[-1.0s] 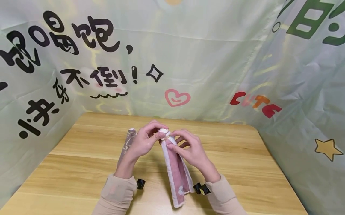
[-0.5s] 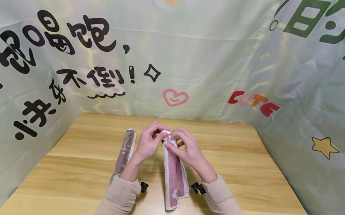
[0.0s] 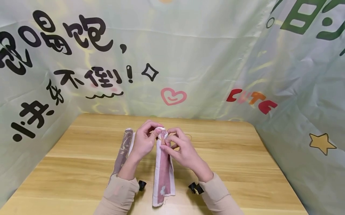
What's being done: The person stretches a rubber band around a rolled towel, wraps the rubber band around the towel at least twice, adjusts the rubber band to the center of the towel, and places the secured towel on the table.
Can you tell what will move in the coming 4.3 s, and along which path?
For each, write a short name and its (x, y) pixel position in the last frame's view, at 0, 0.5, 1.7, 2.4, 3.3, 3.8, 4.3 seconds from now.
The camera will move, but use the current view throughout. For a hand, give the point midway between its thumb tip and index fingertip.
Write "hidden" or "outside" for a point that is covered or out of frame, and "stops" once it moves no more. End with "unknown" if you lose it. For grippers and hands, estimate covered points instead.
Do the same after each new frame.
rolled light blue and pink towel: (164, 166) (174, 159) (174, 163) (169, 167) (172, 164) (172, 167) (172, 164)
right hand: (167, 148) (172, 137) (169, 140) (170, 138) (165, 139) (168, 143) (167, 142)

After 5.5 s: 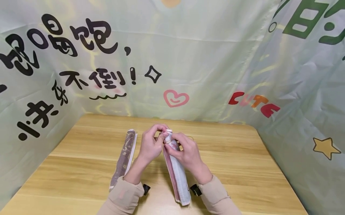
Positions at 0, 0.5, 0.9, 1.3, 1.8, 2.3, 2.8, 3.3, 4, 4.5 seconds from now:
rolled light blue and pink towel: (176, 167) (163, 153) (168, 163) (175, 161) (170, 165) (172, 165) (171, 165) (166, 164) (172, 159) (172, 164)
thin tan rubber band: (168, 142) (155, 133) (165, 139) (166, 138) (165, 139) (167, 139) (169, 140) (166, 144) (166, 140) (163, 139)
left hand: (170, 133) (155, 125) (163, 129) (170, 130) (167, 134) (170, 134) (171, 133) (167, 131) (168, 127) (168, 131)
right hand: (171, 143) (168, 152) (171, 142) (170, 143) (172, 141) (174, 140) (174, 143) (171, 146) (172, 142) (171, 143)

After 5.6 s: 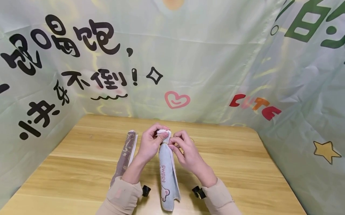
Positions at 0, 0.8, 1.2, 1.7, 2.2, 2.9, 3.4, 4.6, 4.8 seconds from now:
rolled light blue and pink towel: (167, 168) (167, 165) (168, 165) (174, 162) (170, 168) (168, 171) (165, 169) (169, 160) (170, 162)
thin tan rubber band: (166, 143) (163, 145) (164, 147) (166, 145) (162, 149) (164, 148) stops
right hand: (172, 146) (169, 146) (170, 145) (170, 146) (167, 151) (170, 147) stops

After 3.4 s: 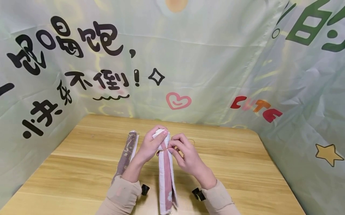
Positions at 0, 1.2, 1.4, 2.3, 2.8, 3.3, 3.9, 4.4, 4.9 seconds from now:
rolled light blue and pink towel: (166, 170) (170, 160) (171, 162) (168, 171) (168, 170) (166, 172) (162, 173) (160, 169) (160, 164)
left hand: (170, 133) (167, 132) (169, 130) (167, 131) (170, 131) (169, 131) (171, 132) (165, 129) (162, 128)
right hand: (171, 148) (169, 146) (169, 148) (171, 147) (170, 146) (169, 147) (171, 154) (167, 157) (167, 146)

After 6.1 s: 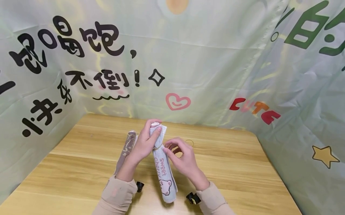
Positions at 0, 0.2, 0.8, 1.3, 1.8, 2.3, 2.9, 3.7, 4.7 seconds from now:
rolled light blue and pink towel: (163, 163) (163, 164) (160, 166) (161, 164) (161, 164) (157, 165) (159, 162) (165, 160) (156, 166)
thin tan rubber band: (160, 148) (160, 148) (160, 151) (160, 149) (161, 150) (158, 154) (156, 152) (161, 150) (156, 153)
right hand: (167, 148) (167, 149) (166, 151) (167, 148) (166, 149) (164, 157) (167, 149) (165, 153) (162, 153)

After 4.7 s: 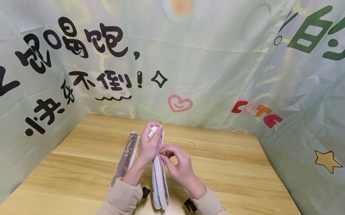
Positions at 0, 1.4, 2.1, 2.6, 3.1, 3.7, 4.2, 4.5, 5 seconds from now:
rolled light blue and pink towel: (158, 167) (156, 165) (166, 154) (160, 159) (158, 163) (157, 165) (151, 162) (153, 160) (157, 162)
thin tan rubber band: (158, 155) (155, 157) (165, 147) (157, 154) (158, 153) (158, 156) (151, 160) (154, 158) (156, 159)
left hand: (165, 128) (158, 124) (161, 120) (163, 123) (161, 123) (162, 125) (154, 121) (158, 122) (159, 122)
right hand: (164, 154) (162, 155) (169, 148) (162, 155) (166, 152) (163, 155) (158, 164) (161, 158) (160, 155)

